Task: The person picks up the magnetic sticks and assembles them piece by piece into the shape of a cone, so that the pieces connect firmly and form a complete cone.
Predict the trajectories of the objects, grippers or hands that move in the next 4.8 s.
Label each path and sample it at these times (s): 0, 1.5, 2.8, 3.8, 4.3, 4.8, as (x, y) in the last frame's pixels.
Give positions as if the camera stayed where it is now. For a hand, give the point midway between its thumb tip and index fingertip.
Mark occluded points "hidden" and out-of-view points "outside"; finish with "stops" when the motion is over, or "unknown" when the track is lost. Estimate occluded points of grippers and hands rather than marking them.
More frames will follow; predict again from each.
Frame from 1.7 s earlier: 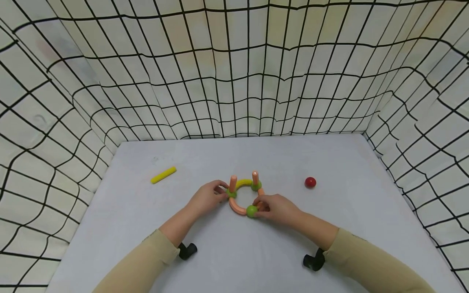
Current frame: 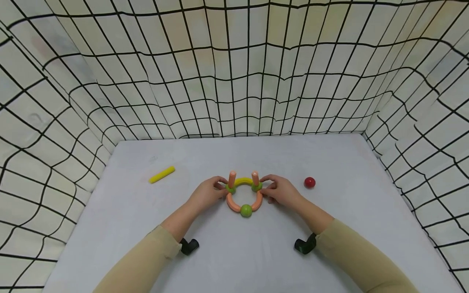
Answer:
straight yellow magnetic stick: (162, 174) (162, 174) (164, 173) (183, 180) (193, 191) (209, 196)
left hand: (221, 187) (162, 169) (162, 171) (181, 178) (190, 189) (207, 194)

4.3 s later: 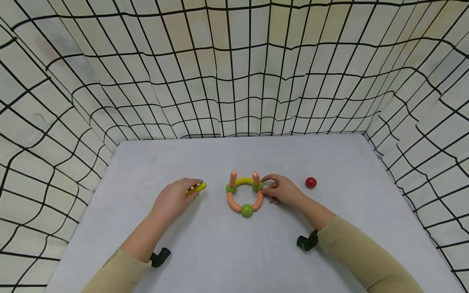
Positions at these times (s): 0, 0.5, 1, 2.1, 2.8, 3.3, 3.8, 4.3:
straight yellow magnetic stick: (194, 190) (210, 196) (230, 197) (247, 199) stops
left hand: (192, 188) (208, 194) (225, 195) (239, 194) (238, 190) (228, 185) (224, 178) (225, 176)
right hand: (252, 187) (251, 187) (252, 187) (252, 187) (251, 187) (252, 186) (274, 178) (301, 175)

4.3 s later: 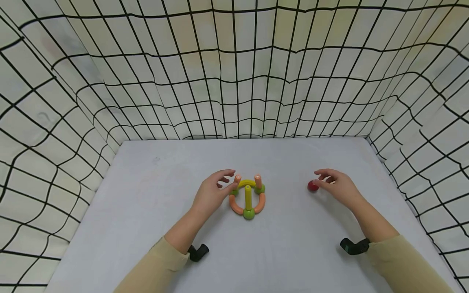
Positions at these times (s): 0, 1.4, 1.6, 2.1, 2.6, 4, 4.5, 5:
red magnetic ball: (313, 186) (312, 182) (309, 180) (294, 172) (268, 169) (250, 175) stops
left hand: (228, 178) (231, 180) (231, 180) (232, 180) (233, 180) (235, 181) (235, 182) (234, 188)
right hand: (304, 178) (301, 182) (298, 179) (284, 173) (260, 170) (240, 178) stops

